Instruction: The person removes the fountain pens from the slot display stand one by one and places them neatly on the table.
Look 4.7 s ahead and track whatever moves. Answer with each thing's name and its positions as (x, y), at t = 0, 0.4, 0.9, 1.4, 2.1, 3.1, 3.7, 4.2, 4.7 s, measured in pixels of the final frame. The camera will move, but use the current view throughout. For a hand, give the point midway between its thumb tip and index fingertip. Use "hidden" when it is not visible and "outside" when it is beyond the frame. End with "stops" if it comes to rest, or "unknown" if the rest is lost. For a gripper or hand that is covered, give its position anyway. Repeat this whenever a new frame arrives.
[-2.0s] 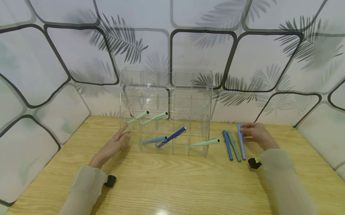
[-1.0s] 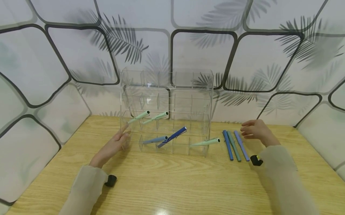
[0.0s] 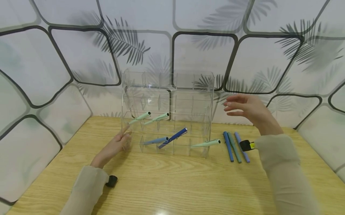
mint green fountain pen: (157, 119) (157, 119) (157, 119) (157, 119) (157, 119) (157, 119) (160, 115) (166, 111) (175, 105)
right hand: (226, 102) (215, 100) (201, 101) (189, 104) (175, 110) (162, 116) (167, 112) (175, 107) (185, 101)

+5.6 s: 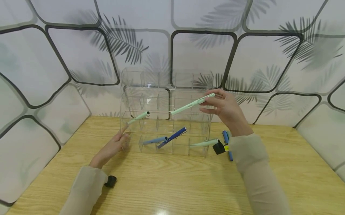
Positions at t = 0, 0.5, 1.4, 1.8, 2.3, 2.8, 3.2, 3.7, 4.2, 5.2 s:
mint green fountain pen: (193, 104) (204, 102) (227, 101) (234, 107) (244, 113) (250, 120) (249, 130) (249, 139) (246, 146) (242, 143)
right hand: (204, 96) (216, 95) (238, 94) (241, 93) (249, 99) (251, 106) (248, 116) (247, 126) (243, 135) (241, 115)

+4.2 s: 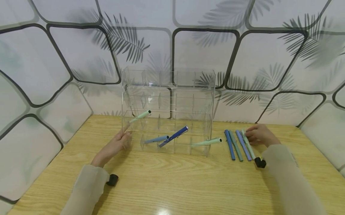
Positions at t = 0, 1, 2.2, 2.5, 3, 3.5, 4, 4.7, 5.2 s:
right hand: (245, 134) (244, 115) (214, 100) (203, 99) (192, 102) (180, 106) (168, 107) (154, 110) (144, 111)

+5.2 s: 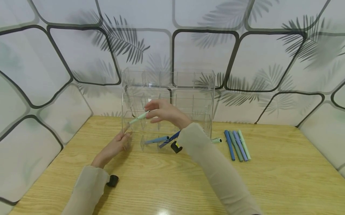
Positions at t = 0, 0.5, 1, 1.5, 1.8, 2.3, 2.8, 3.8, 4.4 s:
mint green fountain pen: (140, 118) (142, 115) (151, 110) (158, 107) (163, 106) (174, 102) (186, 100) (213, 99) (230, 98)
right hand: (144, 112) (148, 110) (160, 104) (169, 101) (175, 100) (187, 96) (200, 96) (224, 93) (242, 87)

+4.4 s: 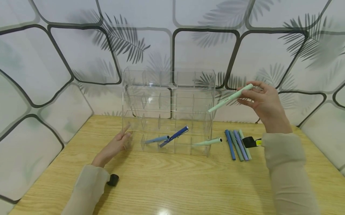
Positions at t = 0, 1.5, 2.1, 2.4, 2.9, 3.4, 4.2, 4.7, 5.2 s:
mint green fountain pen: (231, 98) (254, 137) (248, 145) (249, 145) (247, 144) stops
right hand: (243, 87) (251, 121) (248, 132) (249, 133) (247, 126) (241, 125) (225, 134) (218, 138) (214, 141)

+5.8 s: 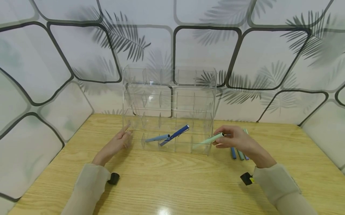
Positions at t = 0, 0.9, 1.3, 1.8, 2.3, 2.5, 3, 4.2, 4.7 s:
mint green fountain pen: (210, 140) (227, 126) (240, 122) (251, 128) (259, 130) (260, 131) (261, 135) hidden (255, 145)
right hand: (214, 138) (239, 122) (252, 118) (258, 117) (263, 116) (263, 116) (260, 120) unknown

